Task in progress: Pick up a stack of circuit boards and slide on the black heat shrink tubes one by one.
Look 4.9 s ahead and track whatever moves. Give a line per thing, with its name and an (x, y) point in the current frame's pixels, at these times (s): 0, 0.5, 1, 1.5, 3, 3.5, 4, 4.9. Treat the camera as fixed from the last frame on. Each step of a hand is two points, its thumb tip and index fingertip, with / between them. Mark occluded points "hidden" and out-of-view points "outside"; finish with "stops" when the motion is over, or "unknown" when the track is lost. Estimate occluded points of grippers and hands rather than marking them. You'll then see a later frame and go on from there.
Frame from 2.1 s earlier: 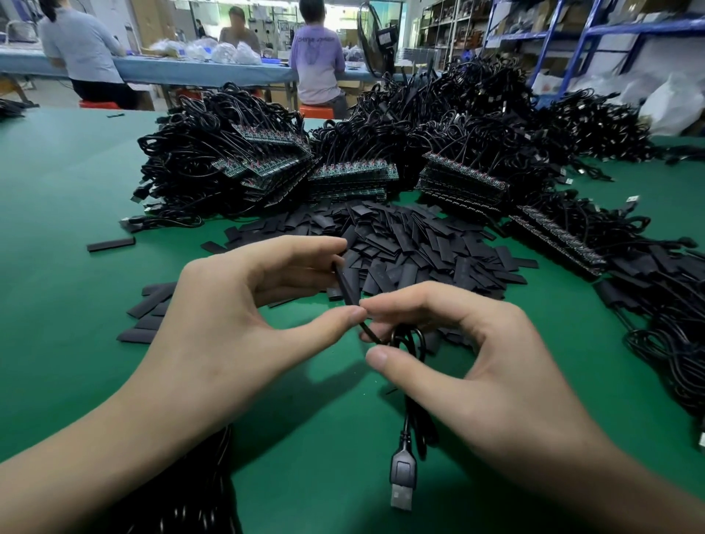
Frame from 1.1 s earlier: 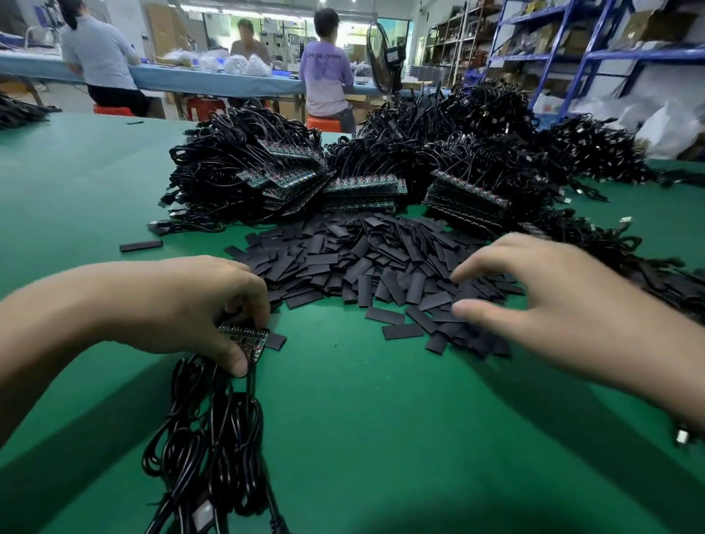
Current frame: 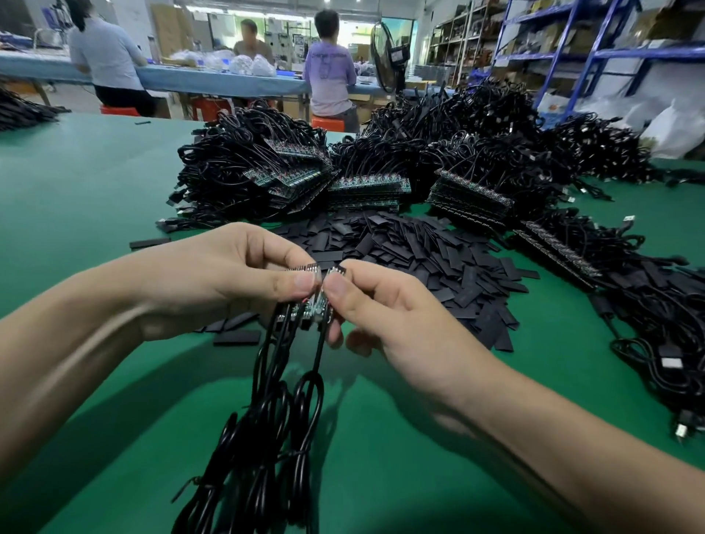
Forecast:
strip of circuit boards with black cables: (264, 424) (242, 439) stops
black USB cable with small circuit board: (306, 413) (511, 378) (491, 379) (497, 380) (449, 386) (455, 391) (459, 378) (471, 353)
black heat shrink tube: (407, 326) (407, 326) (416, 330) (416, 322) (374, 333) (377, 331) (381, 329) (380, 317)
left hand: (317, 299)/(314, 303) (314, 309)/(317, 303) (413, 324)/(403, 319) (416, 331)/(412, 316) (387, 339)/(391, 327) unknown
right hand: (325, 282)/(324, 317) (434, 274)/(456, 316) (428, 296)/(439, 324) (421, 305)/(435, 338) (405, 344)/(426, 375) (405, 346)/(424, 380) (405, 338)/(411, 331) (422, 326)/(428, 337)

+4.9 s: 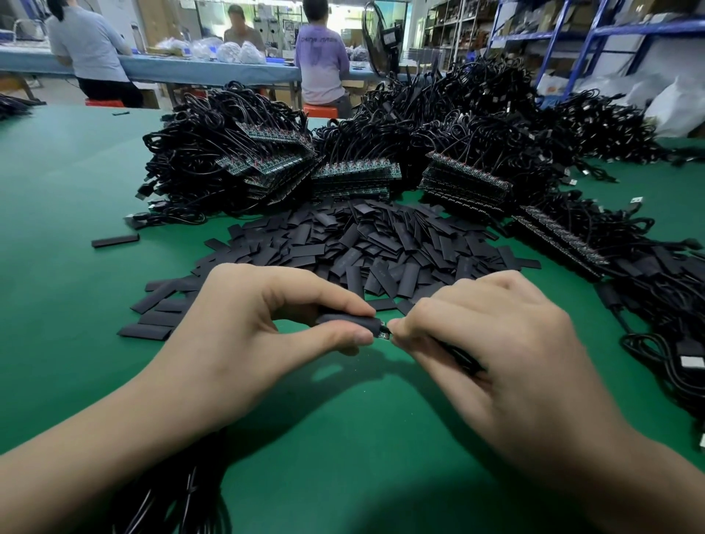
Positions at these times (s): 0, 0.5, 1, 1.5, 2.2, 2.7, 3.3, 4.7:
black USB cable with small circuit board: (463, 361) (448, 347) (450, 349) (421, 373) (439, 414) (435, 417) (428, 406) (633, 337)
black heat shrink tube: (350, 324) (347, 320) (357, 319) (358, 293) (379, 310) (373, 311) (371, 307) (526, 252)
left hand: (373, 339)/(375, 314) (375, 340)/(379, 314) (380, 335)/(383, 313) (374, 318)/(368, 264) (399, 358)/(387, 274) (395, 360)/(384, 273) (378, 321)/(373, 282) (343, 310)/(338, 287)
right hand: (406, 329)/(413, 342) (389, 339)/(395, 331) (383, 339)/(389, 346) (377, 336)/(374, 300) (401, 327)/(401, 336) (392, 349)/(397, 356) (386, 341)/(374, 331) (543, 275)/(540, 264)

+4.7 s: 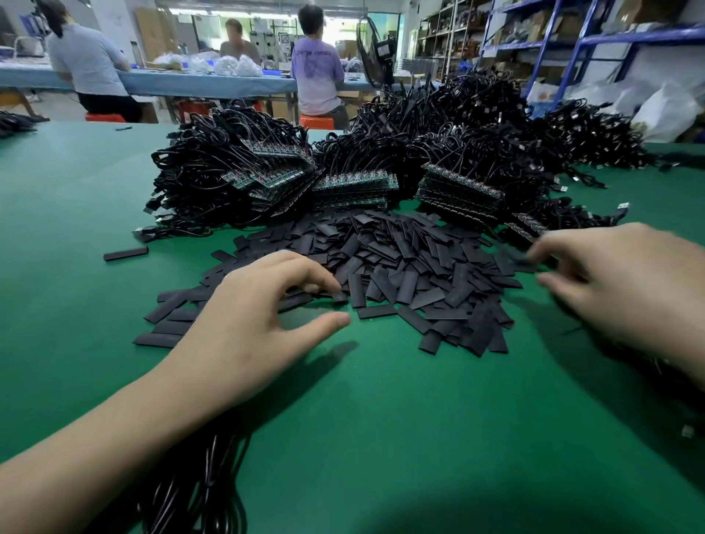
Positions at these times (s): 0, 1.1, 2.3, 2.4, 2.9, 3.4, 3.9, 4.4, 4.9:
strip of circuit boards with black cables: (193, 468) (193, 458) (339, 423) (336, 426) (355, 419) (298, 411) (276, 411) (286, 408) (323, 406)
black USB cable with small circuit board: (611, 336) (577, 338) stops
black USB cable with small circuit board: hidden hidden (362, 430) (361, 432) (396, 412) (312, 410) (311, 415) (318, 406) (350, 410)
black heat shrink tube: (515, 260) (566, 292) stops
left hand: (348, 317)/(342, 295) (260, 388)/(259, 343) (385, 311)/(371, 330) (375, 311)/(374, 328) (340, 298)/(362, 285) (346, 287)/(359, 280) (355, 272)/(364, 267) (347, 267)/(351, 261) (335, 266)/(342, 273)
right hand: (533, 280)/(530, 270) (404, 310)/(425, 319) (386, 298)/(408, 349) (384, 298)/(410, 350) (433, 266)/(435, 310) (394, 306)/(390, 342) (361, 343)/(359, 374) (406, 293)/(397, 325) (432, 266)/(416, 304)

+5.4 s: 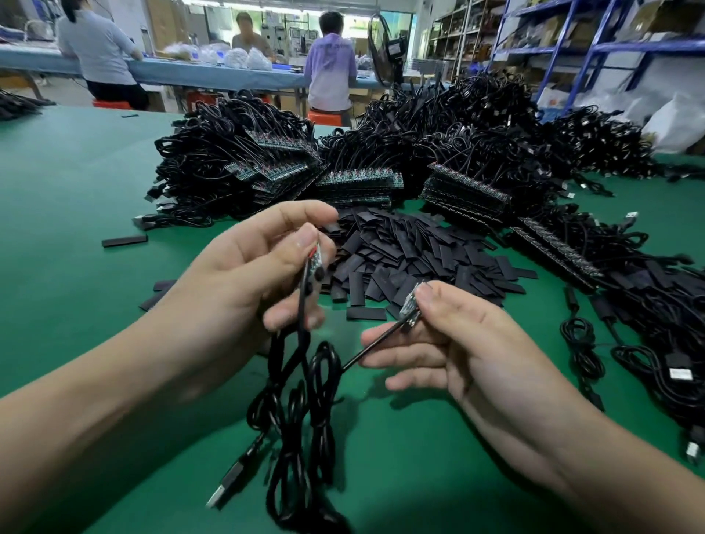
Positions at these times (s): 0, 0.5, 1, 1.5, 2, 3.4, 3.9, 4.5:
strip of circuit boards with black cables: (289, 380) (268, 330) (313, 389) (220, 395) (249, 447) stops
black USB cable with small circuit board: (308, 429) (287, 396) (299, 453) (490, 437) (488, 444) (470, 438) (469, 436) (464, 441)
black heat shrink tube: (366, 314) (366, 314) (366, 314) (366, 314) (369, 314) (349, 320) (351, 339) (351, 334)
left hand: (322, 236)/(343, 225) (279, 199)/(289, 187) (338, 234)/(368, 228) (300, 292)/(312, 302) (364, 315)/(381, 291) (366, 340)/(371, 317) (366, 356)/(371, 330) (378, 358)/(374, 326)
right hand: (416, 286)/(402, 322) (411, 290)/(401, 331) (396, 304)/(382, 334) (429, 281)/(448, 320) (395, 320)/(419, 348) (402, 326)/(395, 371) (386, 335)/(387, 377) (386, 343)/(392, 337)

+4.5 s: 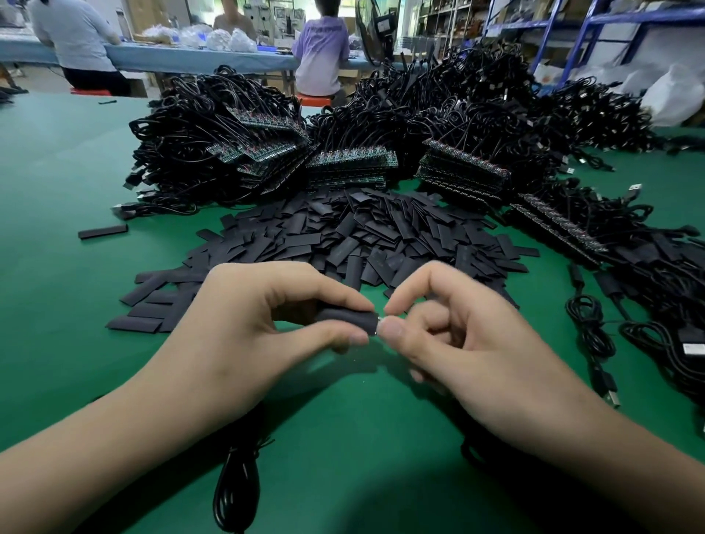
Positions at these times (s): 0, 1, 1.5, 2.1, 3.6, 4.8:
black USB cable with small circuit board: (474, 429) (461, 407) (459, 411) (455, 413) (469, 421) (465, 409)
black heat shrink tube: (347, 319) (340, 298) (347, 305) (348, 308) (377, 297) hidden
left hand: (378, 344)/(373, 310) (363, 318)/(370, 287) (375, 332)/(376, 302) (369, 320)/(376, 294) (394, 332)/(382, 246) unknown
right hand: (385, 328)/(392, 322) (391, 316)/(388, 312) (382, 324)/(400, 309) (380, 331)/(383, 313) (392, 336)/(396, 345) (392, 305)/(394, 302)

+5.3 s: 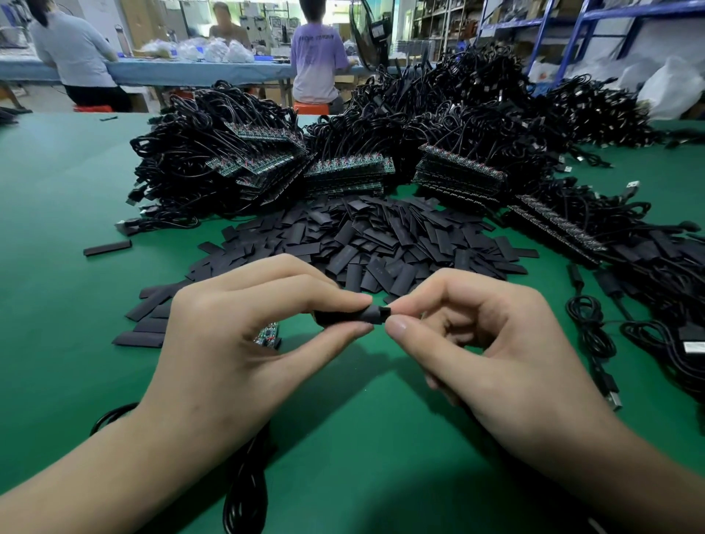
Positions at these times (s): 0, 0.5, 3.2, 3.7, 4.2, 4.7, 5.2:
strip of circuit boards with black cables: (247, 462) (247, 462) (247, 462) (207, 422) (234, 419) (288, 414) (296, 413)
black USB cable with small circuit board: (468, 416) (462, 402) (588, 361) (660, 399) (661, 356) stops
black heat shrink tube: (349, 316) (346, 321) (512, 267) (585, 268) (588, 269) (594, 270) (594, 270)
left hand: (357, 331)/(351, 290) (370, 324)/(369, 323) (307, 284)/(308, 279) (275, 357)/(274, 320) (311, 308)/(323, 279) (348, 302)/(363, 319) (350, 305)/(355, 319)
right hand: (382, 328)/(391, 328) (387, 339)/(391, 349) (517, 277)/(531, 278) (460, 525)/(479, 517) (463, 288)/(455, 291) (351, 294)/(387, 337) (348, 296)/(374, 342)

